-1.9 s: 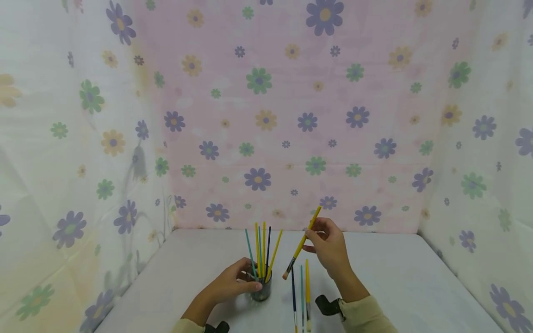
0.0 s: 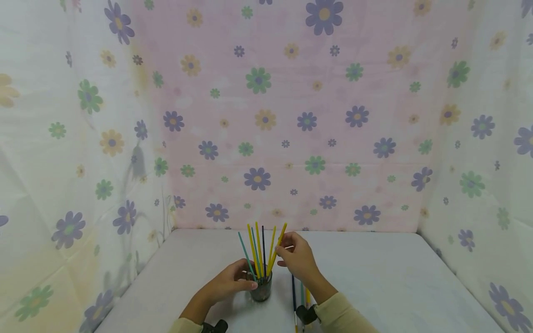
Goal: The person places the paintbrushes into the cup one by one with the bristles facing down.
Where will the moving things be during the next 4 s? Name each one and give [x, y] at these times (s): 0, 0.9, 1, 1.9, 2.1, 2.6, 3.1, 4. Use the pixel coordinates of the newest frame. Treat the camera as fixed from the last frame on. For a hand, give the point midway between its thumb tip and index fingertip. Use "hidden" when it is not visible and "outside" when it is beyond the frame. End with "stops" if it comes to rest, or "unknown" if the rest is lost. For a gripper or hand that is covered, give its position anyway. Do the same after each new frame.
right hand: [271, 242] [270, 246] [271, 246] [292, 249] [297, 251] [308, 262] [308, 272] [303, 277]

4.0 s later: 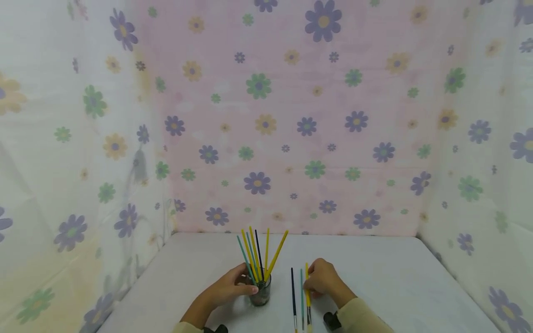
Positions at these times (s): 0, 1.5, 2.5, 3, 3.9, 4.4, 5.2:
yellow paintbrush with pale bristles: [308, 299] [309, 273] [295, 246] [288, 242] [274, 260] stops
right hand: [303, 281] [304, 252] [293, 231] [285, 232] [271, 250] [270, 253] [291, 252]

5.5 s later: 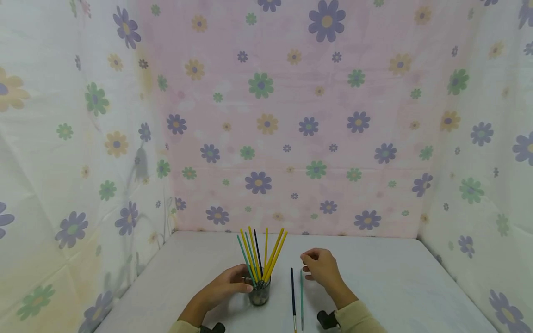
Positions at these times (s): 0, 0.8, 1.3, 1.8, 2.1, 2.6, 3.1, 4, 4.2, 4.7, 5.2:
thin teal paintbrush: [302, 302] [302, 302] [303, 302] [309, 298] [312, 294] [313, 269] [307, 249] [289, 250] [284, 254] [274, 265] [272, 269]
right hand: [296, 255] [300, 277] [297, 280] [303, 272] [304, 265] [309, 242] [310, 228] [293, 231] [287, 235] [276, 245] [271, 251]

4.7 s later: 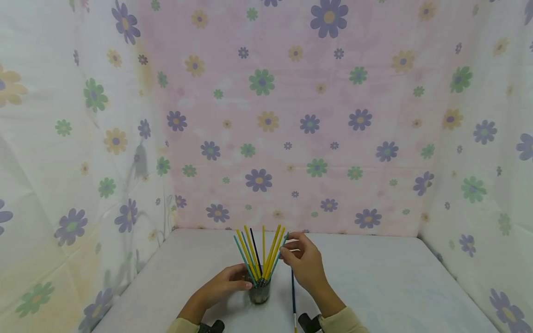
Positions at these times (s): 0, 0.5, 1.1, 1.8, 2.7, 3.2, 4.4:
dark navy paintbrush: [294, 302] [294, 302] [294, 302] [294, 302] [291, 303] [296, 288] [284, 246]
right hand: [277, 243] [271, 249] [278, 247] [291, 259] [286, 280] [291, 264] [285, 228]

